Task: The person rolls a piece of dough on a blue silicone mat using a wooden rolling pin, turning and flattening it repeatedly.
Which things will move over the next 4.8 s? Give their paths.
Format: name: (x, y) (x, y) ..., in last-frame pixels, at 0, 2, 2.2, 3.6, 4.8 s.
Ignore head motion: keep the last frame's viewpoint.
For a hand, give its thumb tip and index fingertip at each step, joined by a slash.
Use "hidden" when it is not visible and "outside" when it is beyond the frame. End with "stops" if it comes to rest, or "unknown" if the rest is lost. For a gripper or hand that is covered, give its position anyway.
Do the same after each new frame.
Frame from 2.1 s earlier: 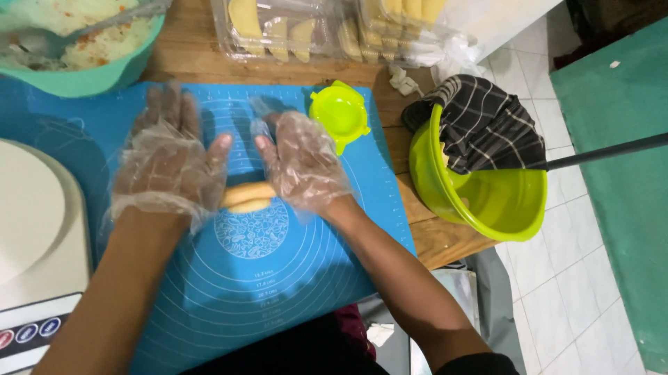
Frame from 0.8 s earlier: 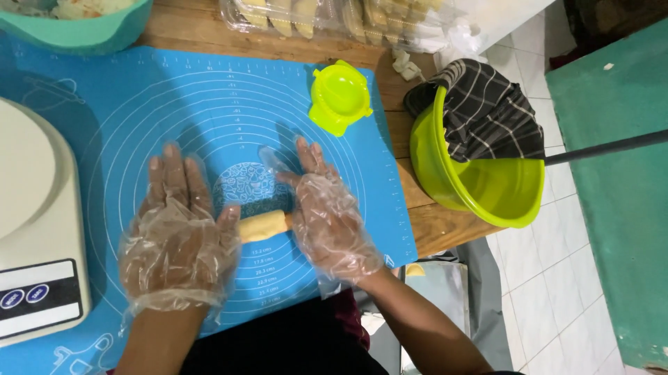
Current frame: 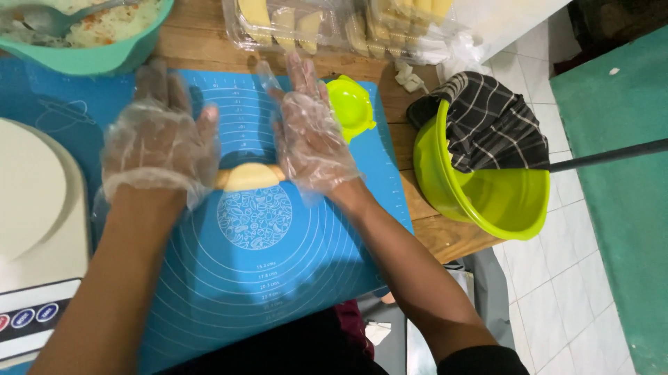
wooden rolling pin: (235, 180) (236, 190) (229, 176) (244, 223) (290, 263)
piece of pale dough: (252, 177) (257, 190) (255, 176) (265, 206) (265, 225)
left hand: (218, 109)/(173, 67) (197, 136)/(176, 109) (106, 101)/(146, 47) (257, 206)/(260, 205) (242, 246)/(234, 216)
right hand: (272, 119)/(264, 78) (297, 140)/(293, 87) (295, 115)/(285, 65) (329, 217)/(296, 195) (358, 236)/(372, 232)

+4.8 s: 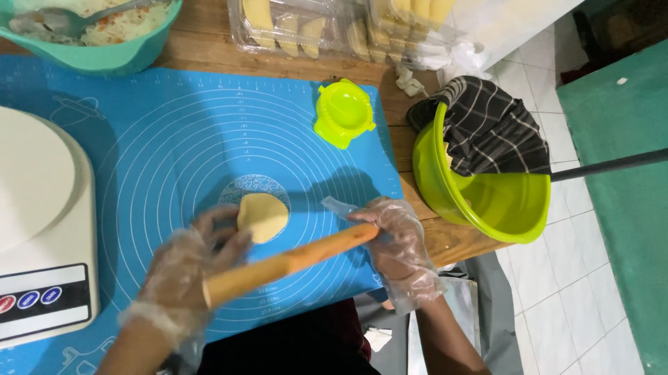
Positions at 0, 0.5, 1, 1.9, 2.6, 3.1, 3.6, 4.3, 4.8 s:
wooden rolling pin: (290, 261) (251, 224) (255, 229) (252, 205) (261, 227) (267, 234) (268, 223) (251, 198) (262, 219)
piece of pale dough: (263, 217) (261, 224) (261, 225) (259, 203) (265, 206) (268, 205) (271, 199) (267, 196) (266, 201)
left hand: (241, 237)/(235, 209) (160, 203)/(184, 188) (218, 195)/(199, 151) (209, 168)/(195, 123) (224, 214)/(199, 171) (225, 231)/(201, 185) (222, 218)/(194, 173) (205, 158)/(178, 106) (224, 210)/(183, 161)
right hand: (358, 236)/(372, 233) (326, 208)/(325, 203) (316, 176)/(316, 157) (310, 160)/(313, 127) (341, 176)/(330, 172) (327, 192)/(321, 182) (349, 161)/(328, 183) (317, 143)/(315, 115) (340, 174)/(319, 162)

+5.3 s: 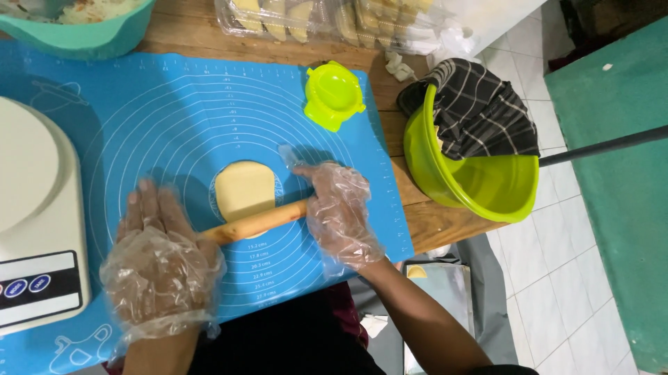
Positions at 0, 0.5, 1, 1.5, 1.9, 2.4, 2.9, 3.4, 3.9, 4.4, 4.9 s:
wooden rolling pin: (246, 226) (248, 236) (253, 243) (252, 228) (241, 205) (243, 198) (235, 180) (230, 169) (226, 167) (224, 160) (230, 163)
left hand: (213, 231)/(162, 185) (201, 247)/(174, 206) (206, 263)/(182, 221) (218, 208)/(174, 172) (199, 153)/(163, 123) (201, 144)/(167, 108) (205, 131)/(164, 89) (192, 105)/(163, 74) (187, 113)/(169, 84) (127, 79)/(137, 73) (188, 107)/(185, 88)
right hand: (321, 181)/(297, 170) (322, 195)/(309, 197) (321, 204)/(317, 211) (312, 177)/(301, 173) (310, 139)/(289, 130) (305, 137)/(288, 123) (252, 122)/(261, 86) (261, 95)/(267, 82) (270, 89)/(257, 74) (262, 79)/(267, 82) (267, 92)/(264, 84)

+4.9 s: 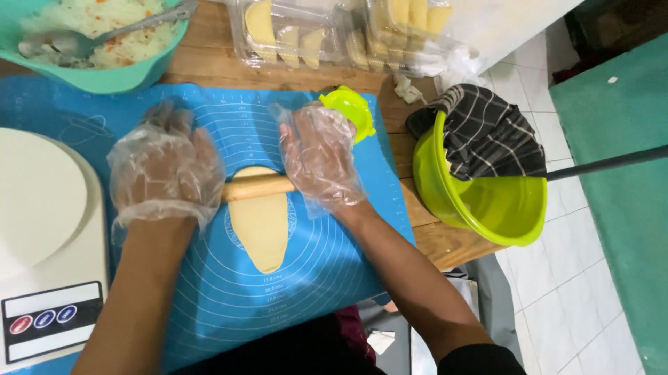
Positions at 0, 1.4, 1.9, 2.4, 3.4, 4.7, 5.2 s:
wooden rolling pin: (246, 189) (258, 235) (260, 241) (258, 234) (278, 225) (308, 214) (316, 210)
piece of pale dough: (259, 218) (259, 222) (273, 218) (259, 228) (264, 245) (284, 227) (287, 222)
left hand: (206, 135)/(203, 115) (233, 209)/(226, 216) (195, 177)/(249, 123) (301, 165)/(312, 133) (317, 140)/(324, 98) (337, 168)/(351, 136) (342, 147)/(364, 134)
right hand: (285, 124)/(281, 115) (297, 270)/(296, 243) (267, 289)/(276, 247) (245, 259)/(265, 220) (296, 249)/(304, 225) (313, 244)/(322, 219) (324, 242)/(331, 213)

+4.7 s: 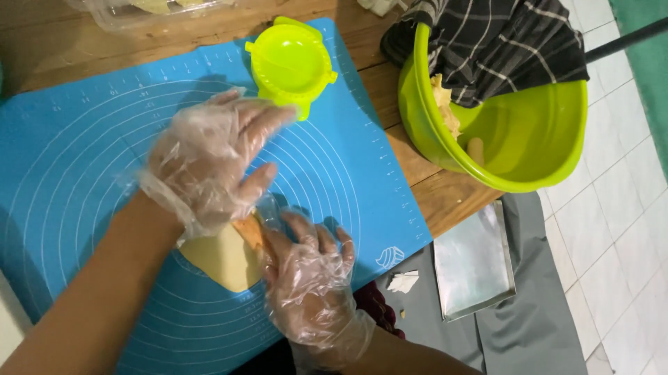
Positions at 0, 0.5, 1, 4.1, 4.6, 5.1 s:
wooden rolling pin: (248, 227) (261, 216) (276, 198) (178, 255) (194, 256) (201, 322)
piece of pale dough: (224, 248) (229, 238) (237, 224) (177, 270) (180, 270) (151, 280)
left hand: (270, 158)/(280, 104) (276, 120)/(305, 90) (300, 103)/(326, 57) (125, 174)/(93, 103) (87, 154)/(8, 102) (140, 347)/(133, 313)
right hand: (271, 255)/(275, 221) (280, 253)/(281, 217) (301, 219)/(308, 198) (257, 269)/(237, 233) (220, 307)/(204, 292) (226, 245)/(200, 262)

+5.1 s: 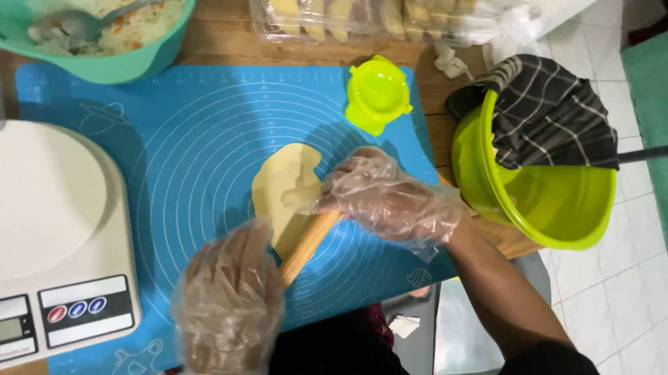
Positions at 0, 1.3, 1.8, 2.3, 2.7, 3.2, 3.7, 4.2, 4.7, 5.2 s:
wooden rolling pin: (307, 246) (256, 231) (246, 218) (237, 216) (234, 210) (240, 207) (240, 200) (231, 195) (239, 215) (271, 206)
piece of pale dough: (287, 198) (286, 214) (277, 208) (275, 215) (276, 211) (285, 208) (287, 205) (282, 206) (277, 215) (264, 201)
left hand: (268, 245)/(264, 221) (209, 256)/(177, 220) (206, 244)/(189, 203) (239, 232)/(191, 203) (223, 225)/(192, 198) (223, 229)/(199, 202) (230, 230)/(204, 202) (225, 231)/(196, 200) (251, 255)/(218, 218) (275, 291)/(268, 235)
right hand: (334, 195)/(314, 201) (259, 98)/(240, 100) (205, 101)/(210, 77) (185, 114)/(181, 121) (178, 94)/(191, 109) (193, 84)/(182, 103) (187, 89)/(169, 103) (179, 77)/(157, 80) (219, 91)/(202, 89) (283, 108)/(259, 127)

